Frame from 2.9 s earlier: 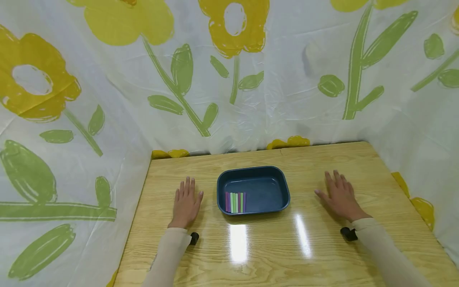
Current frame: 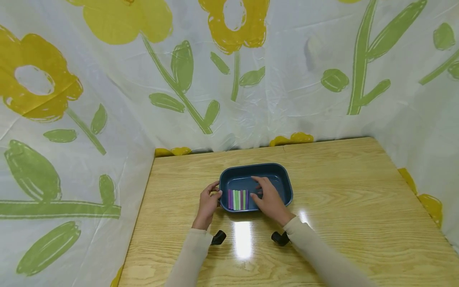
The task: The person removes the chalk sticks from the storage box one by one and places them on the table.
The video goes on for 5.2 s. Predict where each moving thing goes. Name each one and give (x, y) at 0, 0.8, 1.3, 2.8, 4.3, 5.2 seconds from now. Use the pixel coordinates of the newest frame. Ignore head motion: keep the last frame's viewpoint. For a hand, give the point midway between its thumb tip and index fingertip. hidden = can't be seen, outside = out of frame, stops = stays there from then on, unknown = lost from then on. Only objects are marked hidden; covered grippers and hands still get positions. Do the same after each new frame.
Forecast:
purple chalk stick: (247, 200) (247, 200) (247, 200) (247, 198) (319, 189) (321, 189)
right hand: (250, 186) (245, 187) (246, 192) (246, 191) (317, 181) (320, 182)

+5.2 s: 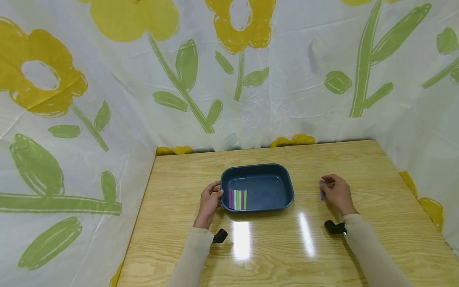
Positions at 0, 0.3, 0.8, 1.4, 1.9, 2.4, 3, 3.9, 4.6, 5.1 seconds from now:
green chalk stick: (245, 200) (245, 200) (245, 200) (245, 200) (245, 200) (245, 200) (245, 200) (246, 199) (246, 193) (279, 186)
right hand: (321, 183) (318, 181) (300, 175) (279, 176) (260, 181) (249, 183) (243, 189) (243, 196) (244, 187) (279, 179)

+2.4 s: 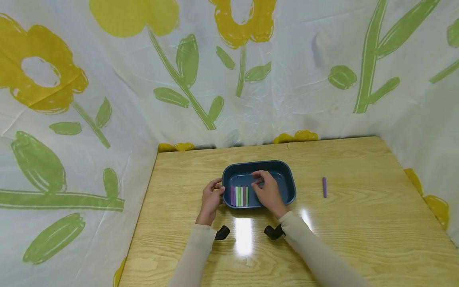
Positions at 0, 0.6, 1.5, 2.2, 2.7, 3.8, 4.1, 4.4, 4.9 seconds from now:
green chalk stick: (247, 197) (247, 197) (247, 196) (247, 190) (281, 183) (331, 190) stops
right hand: (251, 180) (244, 186) (245, 193) (246, 184) (281, 176) (331, 182) (332, 181) (333, 181) (319, 176)

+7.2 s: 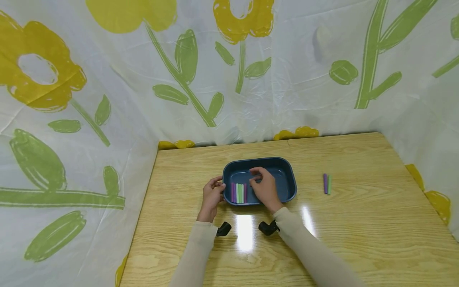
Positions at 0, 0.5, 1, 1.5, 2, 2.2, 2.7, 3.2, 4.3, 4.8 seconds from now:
dark pink chalk stick: (245, 193) (245, 193) (245, 194) (245, 194) (246, 192) (248, 187) (266, 185) (301, 181) (336, 187) (332, 185)
right hand: (249, 176) (241, 181) (243, 187) (244, 190) (245, 184) (246, 179) (265, 177) (302, 172) (336, 179) (336, 178)

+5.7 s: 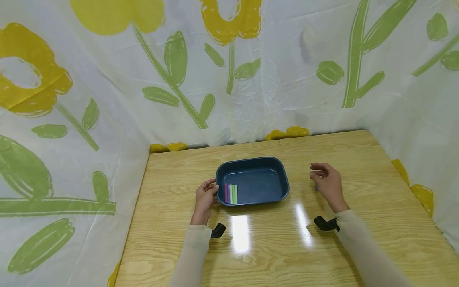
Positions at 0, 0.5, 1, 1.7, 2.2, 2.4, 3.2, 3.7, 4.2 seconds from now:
right hand: (311, 169) (291, 167) (271, 171) (251, 178) (242, 178) (238, 179) (233, 186) (235, 190) (235, 190)

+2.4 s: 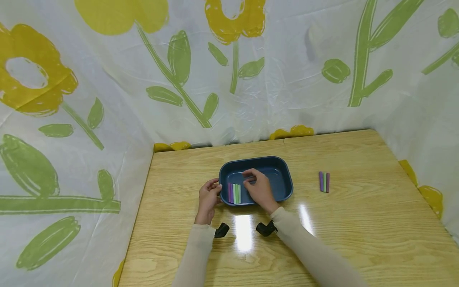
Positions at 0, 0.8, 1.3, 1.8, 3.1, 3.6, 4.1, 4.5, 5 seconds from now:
white chalk stick: (240, 194) (239, 194) (239, 194) (239, 194) (283, 179) (314, 176) (330, 180) (335, 181) (334, 182)
right hand: (242, 179) (236, 185) (238, 190) (238, 190) (283, 172) (315, 170) (333, 173) stops

